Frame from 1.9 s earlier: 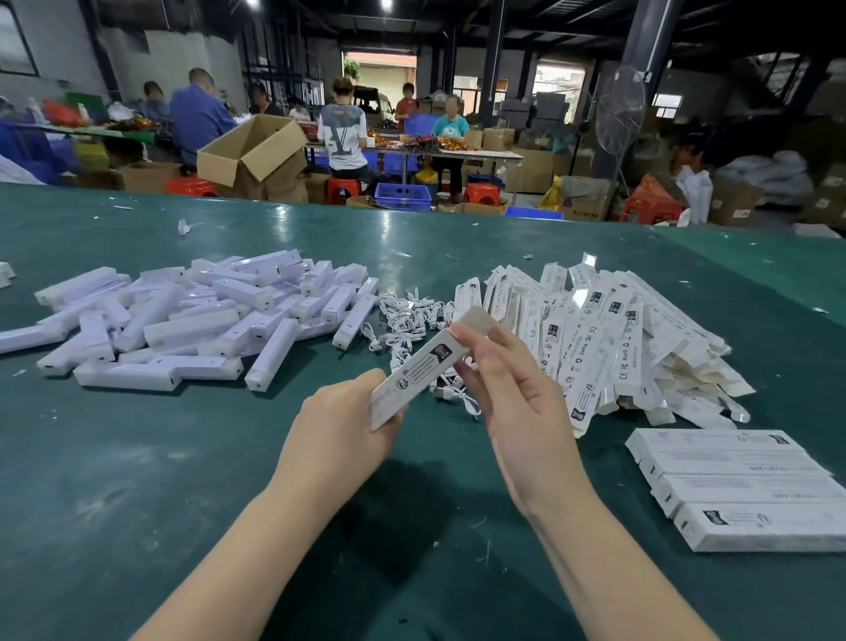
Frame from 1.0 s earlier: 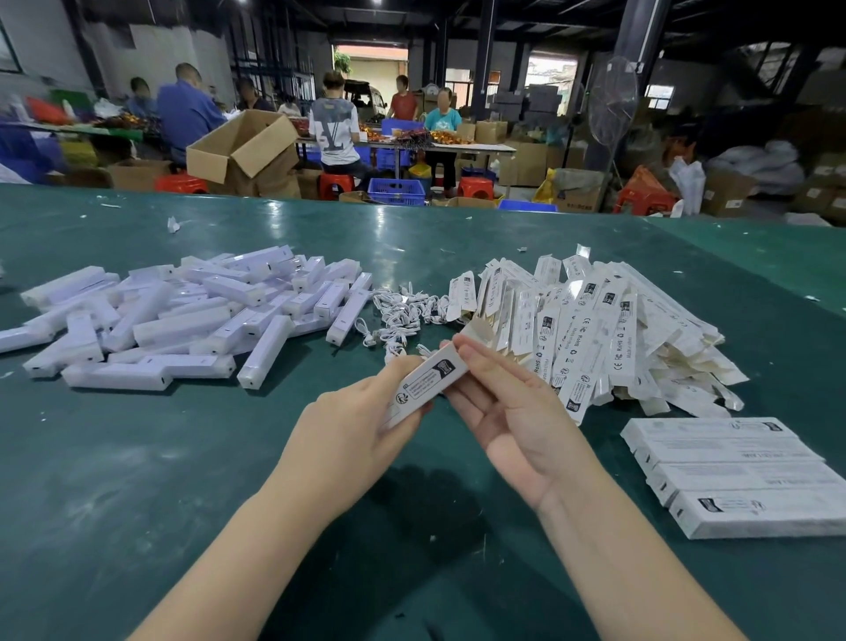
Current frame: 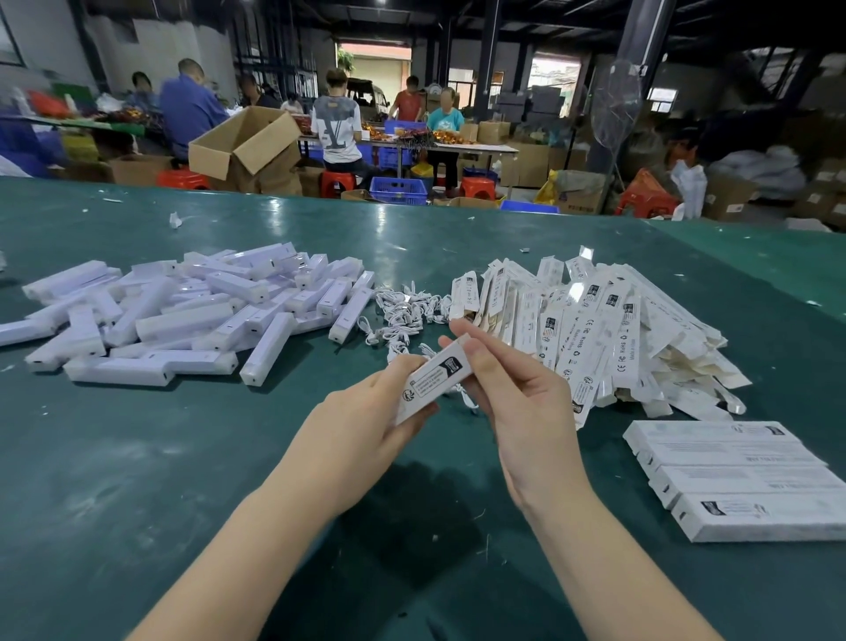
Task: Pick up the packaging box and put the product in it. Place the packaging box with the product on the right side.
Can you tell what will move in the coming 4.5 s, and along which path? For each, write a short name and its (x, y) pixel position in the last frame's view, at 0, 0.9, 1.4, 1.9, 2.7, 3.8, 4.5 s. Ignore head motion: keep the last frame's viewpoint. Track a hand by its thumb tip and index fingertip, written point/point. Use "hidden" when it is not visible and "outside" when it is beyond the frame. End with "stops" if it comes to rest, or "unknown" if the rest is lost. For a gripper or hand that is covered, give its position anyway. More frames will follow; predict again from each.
white printed packaging box: (403, 397) (456, 364) (515, 375) (770, 446) (755, 458) stops
white printed packaging box: (627, 340) (627, 340) (627, 340) (627, 340) (628, 349) (350, 359) (335, 357)
white LED light bar: (267, 349) (267, 349) (267, 349) (267, 349) (284, 358) hidden hidden
left hand: (436, 406)/(431, 371) (439, 402)/(431, 357) (469, 412)/(484, 387) (377, 363)/(393, 373) (275, 381)/(282, 401) (375, 343)/(390, 339) (362, 329)/(376, 322)
right hand: (470, 345)/(452, 325) (497, 337)/(506, 295) (513, 331)/(492, 373) (649, 389)/(647, 410) (592, 389)/(597, 360) (428, 395)/(409, 391) (409, 400)/(393, 427)

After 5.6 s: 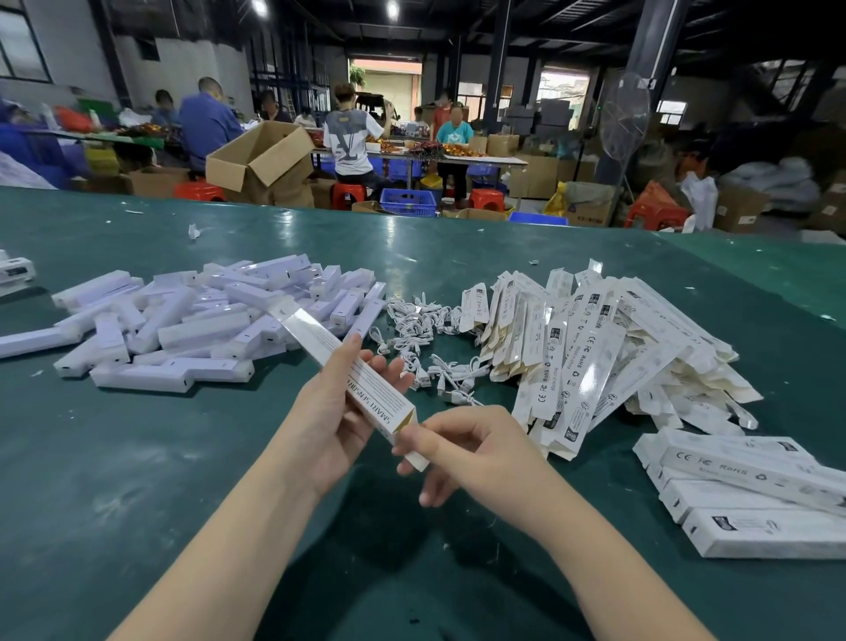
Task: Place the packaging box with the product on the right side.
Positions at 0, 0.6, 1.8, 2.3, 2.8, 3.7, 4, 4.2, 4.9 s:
white printed packaging box: (346, 371) (355, 373) (344, 385) (375, 369) (387, 378) (380, 387) (390, 387) (384, 349) (361, 367)
white LED light bar: hidden hidden (349, 440) (435, 409) (563, 359) (523, 378) (479, 355) (407, 265) hidden
coiled white USB cable: (469, 401) (469, 401) (469, 401) (469, 401) (469, 401) (469, 401) (469, 401) (469, 401) (454, 427)
left hand: (363, 334)/(375, 354) (370, 337)/(380, 358) (363, 386)/(330, 398) (446, 434)/(420, 415) (413, 384)/(390, 384) (398, 401)/(397, 373) (417, 399)/(418, 366) (414, 362)/(396, 361) (385, 373)/(380, 379)
right hand: (400, 433)/(392, 457) (412, 425)/(437, 397) (426, 399)/(437, 377) (430, 395)/(437, 368) (569, 322)/(547, 328) (522, 369)/(532, 365) (500, 358)/(537, 329) (515, 348)/(520, 340) (475, 423)/(458, 424)

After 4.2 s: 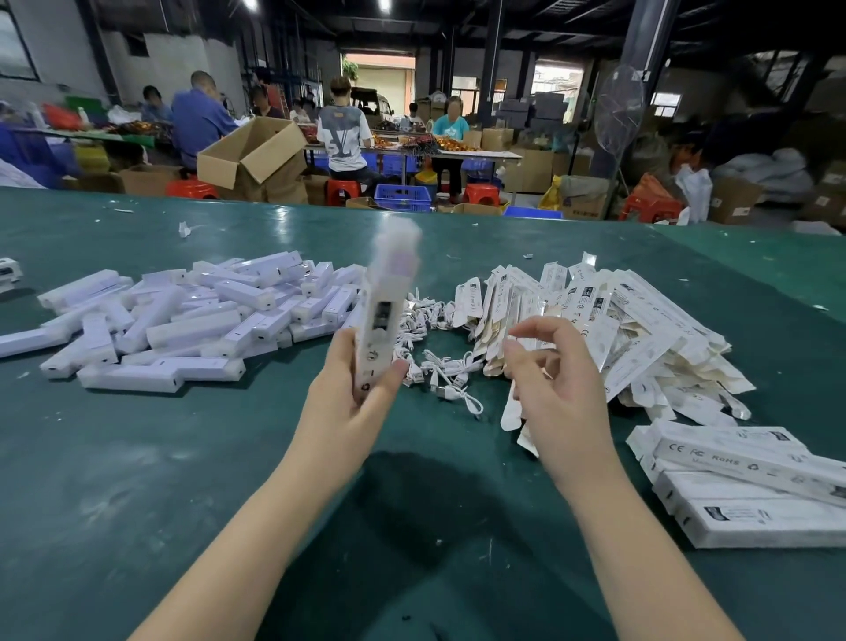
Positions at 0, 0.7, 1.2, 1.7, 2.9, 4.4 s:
white printed packaging box: (374, 344) (351, 362) (369, 404) (362, 407) (372, 392) (376, 401)
coiled white USB cable: (460, 397) (447, 421) (421, 404) (421, 389) (463, 351) (439, 371)
left hand: (404, 356)/(386, 356) (376, 368)/(370, 374) (429, 399)/(430, 391) (426, 395)/(414, 399) (387, 391)/(376, 378) (386, 405)/(381, 398)
right hand: (505, 341)/(510, 332) (468, 417)/(451, 419) (440, 390)/(422, 373) (415, 418)/(416, 368) (477, 348)/(471, 332) (446, 378)/(434, 374)

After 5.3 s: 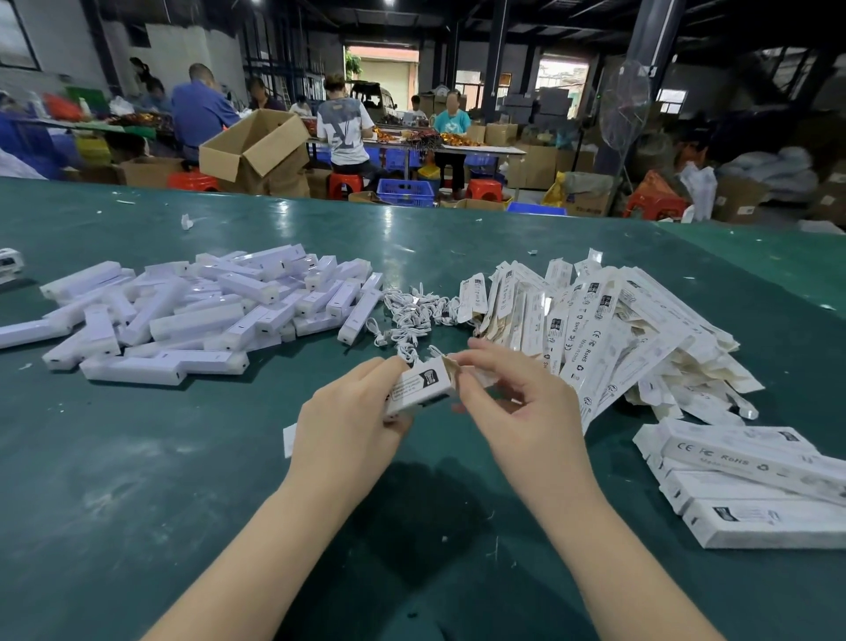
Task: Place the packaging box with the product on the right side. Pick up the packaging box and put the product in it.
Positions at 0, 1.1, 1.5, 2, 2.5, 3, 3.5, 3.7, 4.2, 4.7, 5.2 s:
white printed packaging box: (389, 399) (410, 403) (396, 408) (391, 408) (386, 409) (439, 376) (650, 360) (719, 455) (746, 457) (761, 454) (761, 454)
white printed packaging box: (594, 367) (594, 367) (594, 367) (594, 367) (594, 367) (594, 367) (594, 367) (594, 367) (594, 367) (594, 367) (611, 360)
left hand: (397, 406)/(399, 389) (448, 406)/(443, 352) (439, 404)/(448, 350) (429, 415)/(459, 348) (423, 399)/(442, 339) (449, 404)/(439, 349) (480, 432)/(481, 367) (471, 425)/(483, 376) (444, 422)/(469, 389) (415, 413)/(436, 408) (406, 407)/(425, 407)
right hand: (456, 377)/(442, 361) (463, 363)/(453, 341) (467, 363)/(455, 348) (471, 362)/(456, 344) (444, 377)/(444, 333) (488, 344)/(508, 309) (609, 372)/(610, 347) (742, 487)/(694, 463) (782, 482)/(700, 395) (619, 387)/(578, 343) (525, 389)/(578, 345)

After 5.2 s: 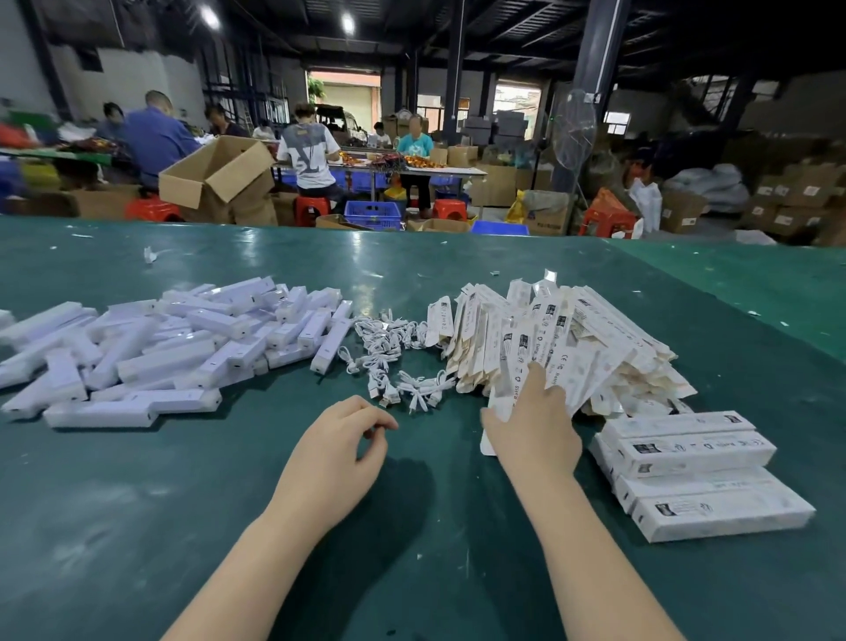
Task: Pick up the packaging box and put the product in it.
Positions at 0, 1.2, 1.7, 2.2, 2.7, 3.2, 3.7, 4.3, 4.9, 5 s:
white printed packaging box: (555, 381) (330, 403) (297, 405) (293, 401) (285, 411) (282, 417) (285, 420) (292, 408) (228, 386) (222, 382)
left hand: (380, 432)/(398, 431) (345, 384)/(360, 392) (324, 363)/(328, 366) (328, 361)/(327, 375) (300, 362)/(319, 377) (299, 364)/(313, 383) (316, 374)/(328, 388) (310, 365)/(325, 376) (282, 370)/(272, 384) (269, 388)/(261, 399)
right hand: (490, 406)/(535, 363) (359, 466)/(360, 442) (372, 440)/(375, 443) (379, 439)/(371, 451) (367, 425)/(365, 461) (357, 439)/(366, 419) (374, 435)/(339, 390) (326, 455)/(318, 385) (346, 452)/(340, 379) (342, 469)/(331, 406)

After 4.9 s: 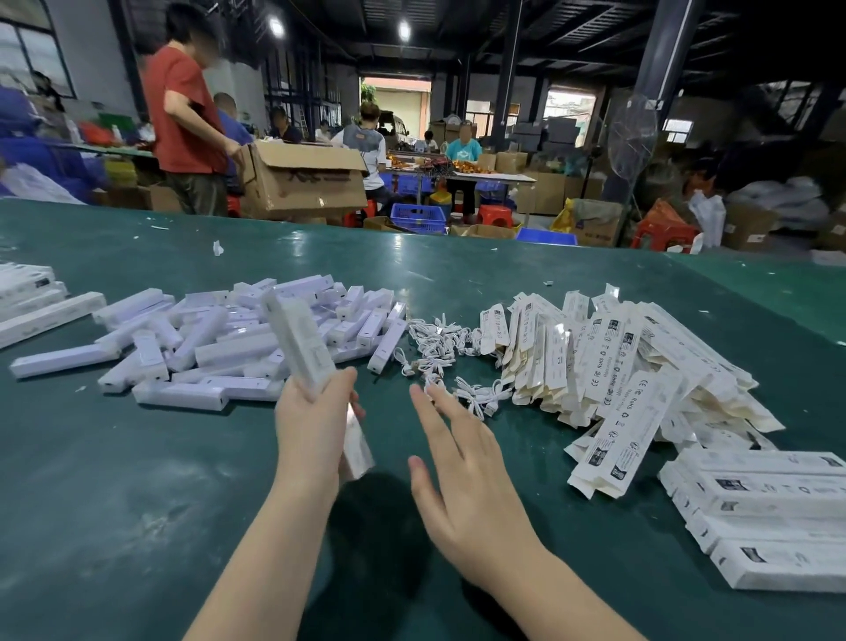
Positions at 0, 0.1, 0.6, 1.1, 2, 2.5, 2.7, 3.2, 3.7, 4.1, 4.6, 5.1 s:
white printed packaging box: (319, 383) (312, 379) (281, 378) (331, 389) (438, 431) (432, 423) (432, 423) (423, 424) (427, 433) (432, 409) (422, 394) (400, 393)
white LED light bar: (243, 389) (243, 389) hidden hidden (577, 352) (560, 370) (564, 370) (553, 378) (542, 385) hidden hidden hidden
coiled white USB cable: (481, 397) (481, 397) (481, 397) (481, 397) hidden hidden hidden hidden hidden hidden (480, 400) (483, 417)
left hand: (352, 369)/(340, 382) (338, 386)/(328, 396) (258, 393)/(262, 375) (310, 394)/(314, 375) (431, 443)/(437, 413) (462, 442)/(428, 418) (441, 440)/(422, 422) (423, 440)/(416, 421) (426, 449)/(425, 431) (440, 432)/(428, 426) (434, 413)/(429, 407) (418, 407)/(404, 418)
right hand: (412, 457)/(411, 383) (405, 473)/(396, 409) (420, 458)/(406, 402) (434, 454)/(427, 392) (574, 363)/(578, 335) (556, 368)/(608, 330) (557, 370)/(612, 332) (547, 383)/(596, 337) (530, 379)/(566, 352) (499, 396)/(510, 352) (483, 421)/(482, 410) (489, 399)/(485, 399)

